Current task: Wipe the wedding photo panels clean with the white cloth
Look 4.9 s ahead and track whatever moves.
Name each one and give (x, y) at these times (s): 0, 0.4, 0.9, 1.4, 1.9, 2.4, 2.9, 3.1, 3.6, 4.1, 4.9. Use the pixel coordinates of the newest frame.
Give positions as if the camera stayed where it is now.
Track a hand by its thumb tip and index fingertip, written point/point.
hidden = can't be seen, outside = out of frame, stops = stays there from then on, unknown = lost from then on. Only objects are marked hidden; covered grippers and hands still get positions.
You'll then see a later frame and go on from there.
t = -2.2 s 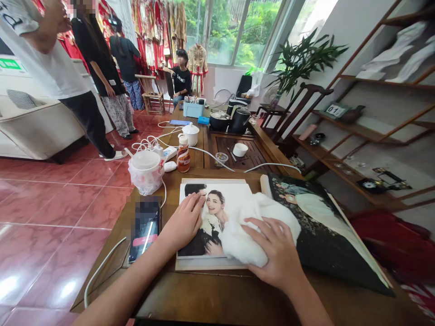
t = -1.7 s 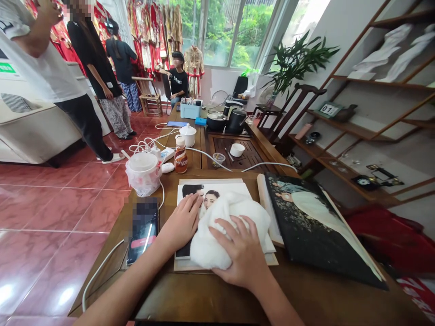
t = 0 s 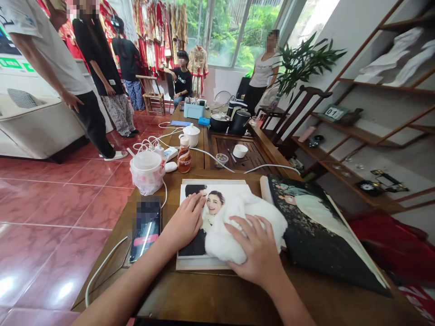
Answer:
white cloth: (245, 226) (240, 230) (247, 227) (256, 227) (225, 231) (263, 228) (230, 231) (251, 227) (230, 233) (263, 228) (263, 228)
right hand: (229, 253)/(225, 228) (229, 258)/(224, 231) (229, 254)/(228, 230) (242, 253)/(239, 229) (212, 265)/(208, 235) (248, 249)/(247, 228) (217, 262)/(212, 232) (237, 253)/(234, 228) (216, 264)/(211, 234) (244, 248)/(245, 227) (245, 249)/(244, 228)

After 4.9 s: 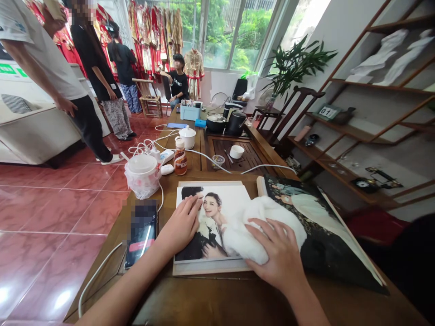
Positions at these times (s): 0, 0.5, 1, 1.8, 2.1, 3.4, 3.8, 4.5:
white cloth: (264, 229) (225, 237) (257, 229) (260, 228) (227, 236) (267, 229) (228, 235) (247, 232)
right hand: (247, 252)/(245, 229) (210, 272)/(206, 239) (236, 253)/(237, 230) (244, 252)/(242, 230) (215, 271)/(209, 239) (248, 252)/(248, 231) (215, 268)/(211, 237) (229, 259)/(228, 233)

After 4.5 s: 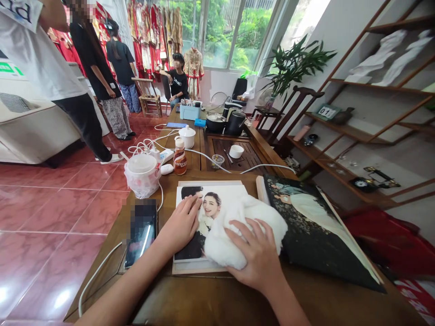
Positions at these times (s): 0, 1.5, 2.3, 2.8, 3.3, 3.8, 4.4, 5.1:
white cloth: (245, 231) (261, 229) (256, 227) (231, 229) (251, 227) (246, 227) (228, 231) (247, 229)
left hand: (198, 216)/(205, 202) (192, 215)/(193, 196) (195, 215)/(197, 199) stops
right hand: (226, 258)/(225, 233) (241, 250)/(239, 231) (239, 248)/(238, 229) (215, 263)/(214, 234) (231, 251)/(232, 230) (230, 255)/(229, 232) (210, 262)/(210, 233) (226, 257)/(226, 232)

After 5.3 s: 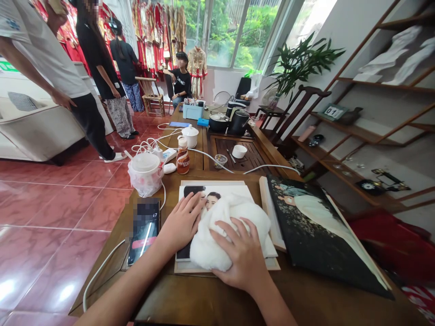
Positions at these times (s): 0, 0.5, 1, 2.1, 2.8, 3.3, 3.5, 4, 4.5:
white cloth: (230, 231) (258, 229) (244, 228) (265, 227) (254, 228) (227, 232) (230, 231) (241, 203) (239, 223)
right hand: (215, 261)/(212, 235) (236, 256)/(237, 232) (230, 256)/(228, 232) (247, 248)/(246, 229) (238, 253)/(236, 231) (215, 264)/(209, 236) (216, 263)/(212, 234) (223, 220)/(221, 202) (225, 255)/(218, 226)

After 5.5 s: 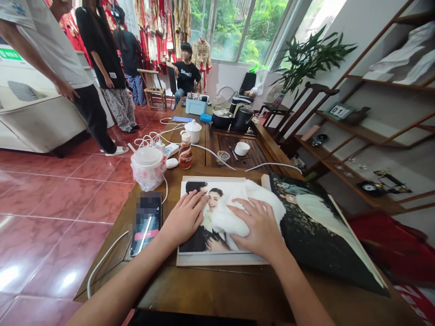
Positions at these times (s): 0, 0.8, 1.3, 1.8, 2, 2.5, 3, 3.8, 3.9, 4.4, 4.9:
white cloth: (248, 208) (258, 222) (246, 205) (243, 216) (241, 204) (242, 220) (241, 217) (253, 215) (255, 220) (252, 201) (261, 227)
right hand: (231, 231)/(228, 208) (241, 244)/(235, 221) (227, 226)/(224, 205) (223, 238)/(221, 215) (222, 224)/(219, 204) (221, 245)/(219, 221) (221, 239)/(219, 219) (232, 231)/(231, 213) (233, 239)/(232, 219) (231, 214)/(232, 198) (239, 247)/(236, 224)

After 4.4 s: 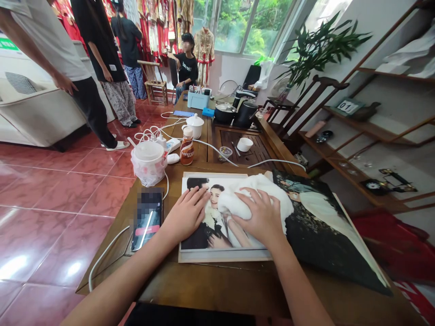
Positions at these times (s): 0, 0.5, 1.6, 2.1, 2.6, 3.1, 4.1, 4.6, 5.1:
white cloth: (256, 198) (264, 226) (262, 217) (258, 212) (253, 207) (257, 223) (254, 225) (245, 210) (250, 211)
right hand: (233, 212)/(235, 196) (241, 245)/(238, 222) (240, 236)/(237, 215) (236, 230)/(235, 209) (230, 226)/(229, 205) (234, 245)/(232, 220) (230, 249)/(228, 223) (225, 230)/(222, 211) (223, 228)/(226, 212)

